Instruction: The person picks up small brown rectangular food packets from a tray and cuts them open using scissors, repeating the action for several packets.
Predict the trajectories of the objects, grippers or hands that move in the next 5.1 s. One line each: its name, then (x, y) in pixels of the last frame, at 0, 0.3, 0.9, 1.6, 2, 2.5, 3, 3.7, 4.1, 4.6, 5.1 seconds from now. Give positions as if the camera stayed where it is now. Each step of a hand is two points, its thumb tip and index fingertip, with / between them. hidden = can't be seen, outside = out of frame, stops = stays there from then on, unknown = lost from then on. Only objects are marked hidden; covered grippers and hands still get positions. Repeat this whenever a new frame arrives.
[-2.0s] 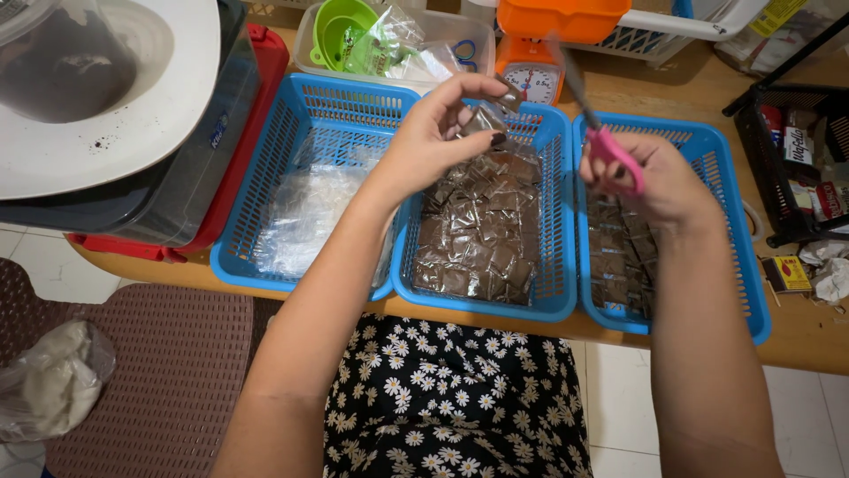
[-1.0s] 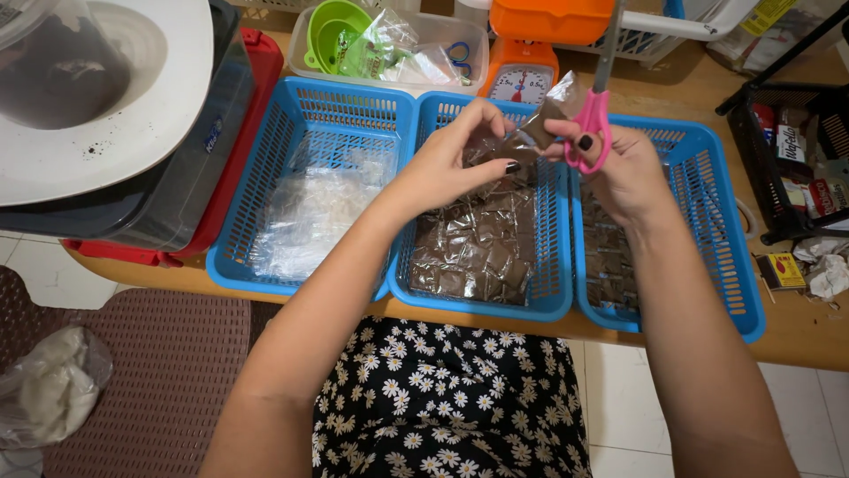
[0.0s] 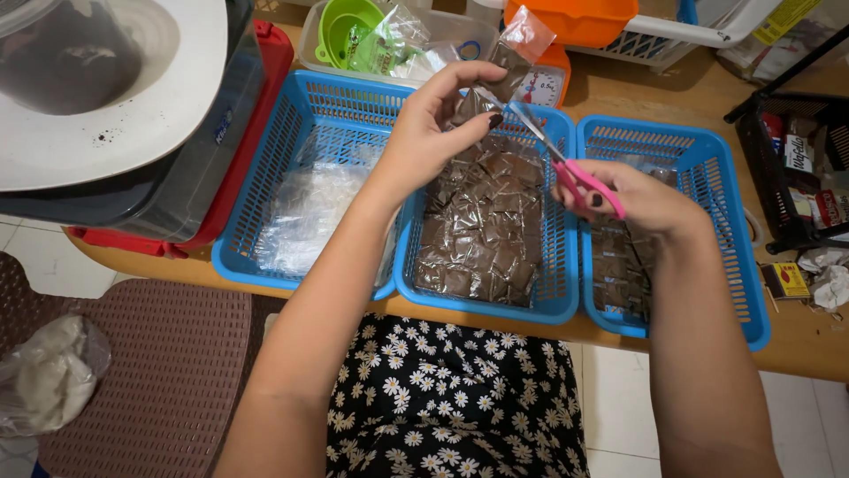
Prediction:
pink-handled scissors: (560, 161) (562, 164) (560, 162) (559, 160) (558, 160) (559, 162) (558, 162) (559, 162) (603, 99) (597, 97) (563, 121)
strip of brown food packets: (501, 73) (503, 76) (508, 81) (508, 84) (507, 85) (512, 95) (515, 98) (516, 106) (525, 127) (543, 143) (528, 153)
left hand: (489, 120)/(501, 78) (495, 127)/(506, 79) (495, 129)/(510, 81) (494, 131)/(510, 83) (496, 131)/(510, 82) (504, 136)/(517, 90) (503, 140)/(520, 97) (501, 144)/(522, 96) (508, 161)/(535, 110) (523, 181)/(539, 160) (513, 158)/(524, 138)
right hand: (574, 203)/(560, 199) (587, 203)/(569, 198) (577, 196)/(589, 202) (577, 191)/(583, 201) (577, 191)/(584, 203) (576, 192)/(586, 203) (574, 191)/(583, 203) (575, 190)/(581, 201) (592, 140)/(570, 140) (588, 137)/(573, 127) (553, 166)/(542, 149)

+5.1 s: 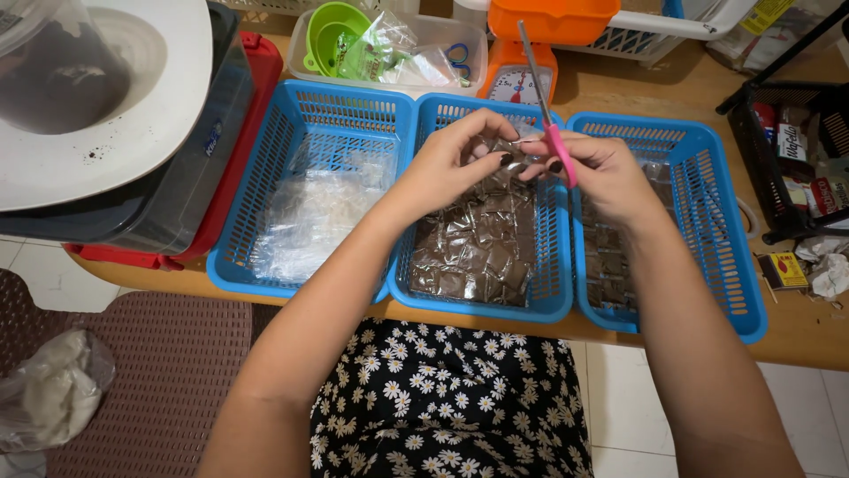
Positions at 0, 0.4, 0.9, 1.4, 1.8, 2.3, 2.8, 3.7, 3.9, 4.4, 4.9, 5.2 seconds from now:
pink-handled scissors: (548, 119) (549, 114) (568, 104) (541, 161) (540, 159) (539, 159) (540, 159) (542, 159) (540, 160) (574, 119) (594, 95) (678, 101)
strip of brown food packets: (515, 153) (512, 154) (472, 115) (460, 111) (469, 116) (470, 117) (470, 118) (475, 126) (475, 126) (490, 140) hidden hidden
left hand: (499, 158)/(510, 137) (498, 160)/(513, 142) (482, 125)/(494, 109) (471, 115)/(474, 94) (479, 130)/(488, 95) (475, 132)/(491, 93) (475, 131)/(491, 93) (482, 140)/(500, 106) (482, 139)/(500, 103) (478, 149)/(509, 125) (496, 151)/(514, 128) (405, 112)/(414, 88)
right hand: (540, 164)/(528, 148) (547, 156)/(536, 145) (558, 148)/(559, 150) (556, 197)/(541, 192) (556, 197)/(571, 199) (556, 193)/(566, 201) (556, 193)/(566, 201) (560, 191)/(566, 200) (559, 191)/(575, 202) (578, 165)/(582, 164) (592, 135)/(591, 143) (670, 146)/(655, 144)

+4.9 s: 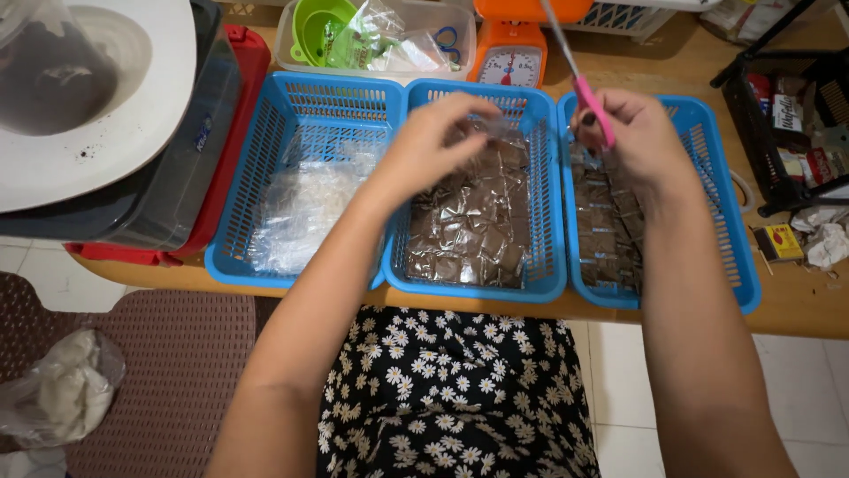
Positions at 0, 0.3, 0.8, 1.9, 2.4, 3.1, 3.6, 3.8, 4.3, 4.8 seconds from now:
pink-handled scissors: (578, 77) (662, 79) (635, 194) (515, 63) (540, 58) (570, 87) (554, 161) (541, 160) stops
strip of brown food packets: hidden hidden hidden (487, 117) (488, 103) (469, 109) (464, 104) (467, 105) (468, 109) (469, 112)
left hand: (481, 137)/(498, 114) (389, 102)/(396, 77) (343, 176)/(349, 163) (362, 170)/(323, 190) (472, 139)/(462, 110) (481, 117)/(487, 92) (462, 120)/(472, 83) (468, 124)/(477, 89) stops
right hand: (578, 118)/(577, 125) (656, 125)/(641, 123) (638, 216)/(644, 222) (513, 114)/(504, 103) (538, 94)/(514, 92) (559, 140)/(559, 143) (568, 197)/(571, 201) (560, 189)/(566, 200) stops

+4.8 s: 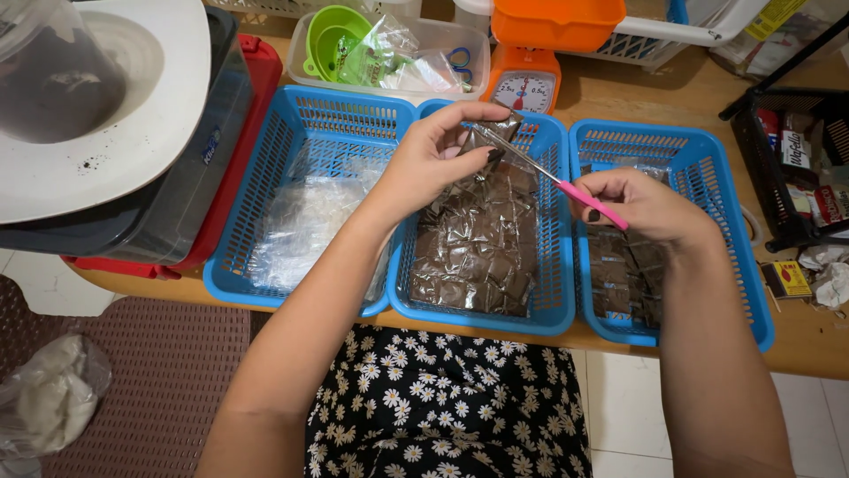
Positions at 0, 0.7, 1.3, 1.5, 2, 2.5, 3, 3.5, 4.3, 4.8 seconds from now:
pink-handled scissors: (560, 182) (556, 182) (554, 182) (553, 183) (551, 183) (587, 146) (600, 110) (570, 127) (550, 181) (554, 178)
strip of brown food packets: (490, 135) (488, 137) (494, 143) (495, 143) (500, 147) (500, 139) (527, 162) (518, 158) (476, 129) (483, 138)
left hand: (490, 152)/(504, 117) (487, 155)/(505, 120) (489, 160)/(509, 127) (490, 160)/(510, 128) (493, 165)/(512, 131) (493, 155)/(510, 123) (507, 195)/(536, 168) (510, 176)/(522, 155) (482, 141)/(489, 109) (485, 152)/(500, 119)
right hand: (577, 209)/(586, 223) (576, 212)/(590, 225) (573, 212)/(583, 225) (572, 213)/(590, 226) (571, 213)/(592, 225) (584, 182)/(584, 201) (593, 150)/(563, 141) (556, 174)/(544, 157) (566, 209)/(571, 222) (575, 210)/(586, 220)

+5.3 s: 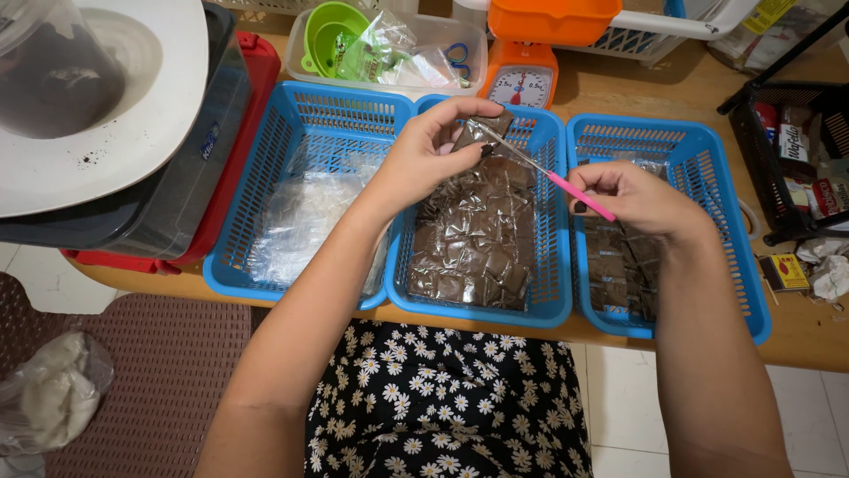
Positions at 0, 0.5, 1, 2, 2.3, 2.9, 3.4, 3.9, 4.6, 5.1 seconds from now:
pink-handled scissors: (547, 173) (546, 172) (547, 174) (585, 128) (593, 105) (582, 115) (569, 118) (566, 127) (545, 175) (545, 174)
strip of brown food packets: (480, 133) (481, 134) (483, 135) (490, 131) (508, 159) (528, 150) (522, 152) (490, 129) (474, 122) (481, 126)
left hand: (477, 149)/(498, 114) (478, 149)/(498, 113) (477, 152)/(500, 117) (487, 150)/(502, 111) (504, 175)/(529, 138) (490, 170)/(498, 137) (506, 173)/(525, 129) (477, 154)/(492, 126) (473, 141)/(484, 113) (477, 148)/(490, 121)
right hand: (569, 203)/(583, 214) (569, 202)/(585, 215) (570, 201)/(592, 214) (579, 172)/(581, 183) (580, 148)/(546, 138) (570, 161)/(555, 143) (559, 164)/(544, 145) (558, 171)/(557, 171) (566, 208)/(578, 216) (565, 207)/(578, 216)

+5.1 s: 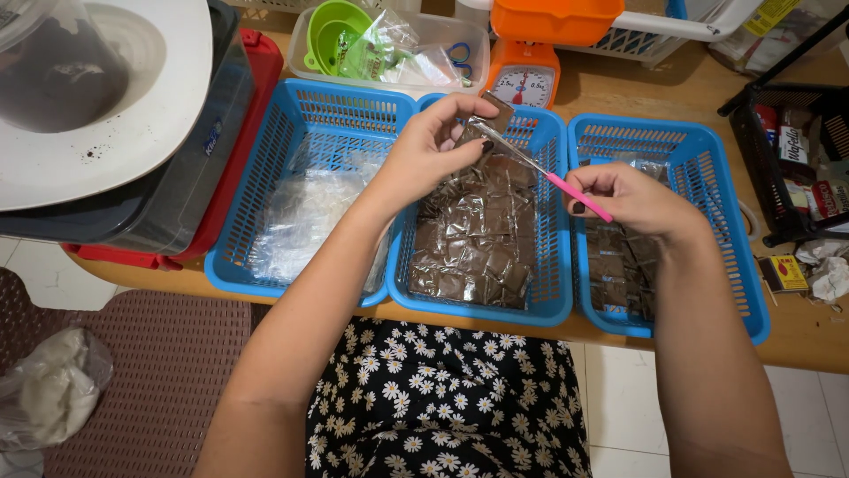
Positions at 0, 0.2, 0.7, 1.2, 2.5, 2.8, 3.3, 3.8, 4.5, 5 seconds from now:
pink-handled scissors: (547, 173) (545, 173) (545, 172) (546, 174) (597, 101) (597, 104) (586, 107) (555, 124) (573, 109) (569, 113)
strip of brown food packets: (484, 123) (484, 124) (485, 124) (490, 126) (538, 154) (533, 150) (529, 157) (515, 166) (523, 181) (521, 178)
left hand: (480, 146)/(493, 119) (480, 147)/(494, 119) (481, 148)/(495, 119) (482, 150)/(496, 122) (511, 195)/(536, 171) (501, 179)/(514, 139) (487, 178)/(510, 156) (495, 171)/(511, 163) (494, 185)/(522, 179) (491, 186)/(520, 174)
right hand: (566, 206)/(579, 215) (567, 205)/(574, 215) (565, 203)/(584, 214) (568, 202)/(584, 215) (587, 147)/(565, 138) (583, 149)/(568, 135) (574, 153)/(558, 141) (549, 167)/(538, 154) (565, 149)/(556, 139) (568, 151)/(558, 146)

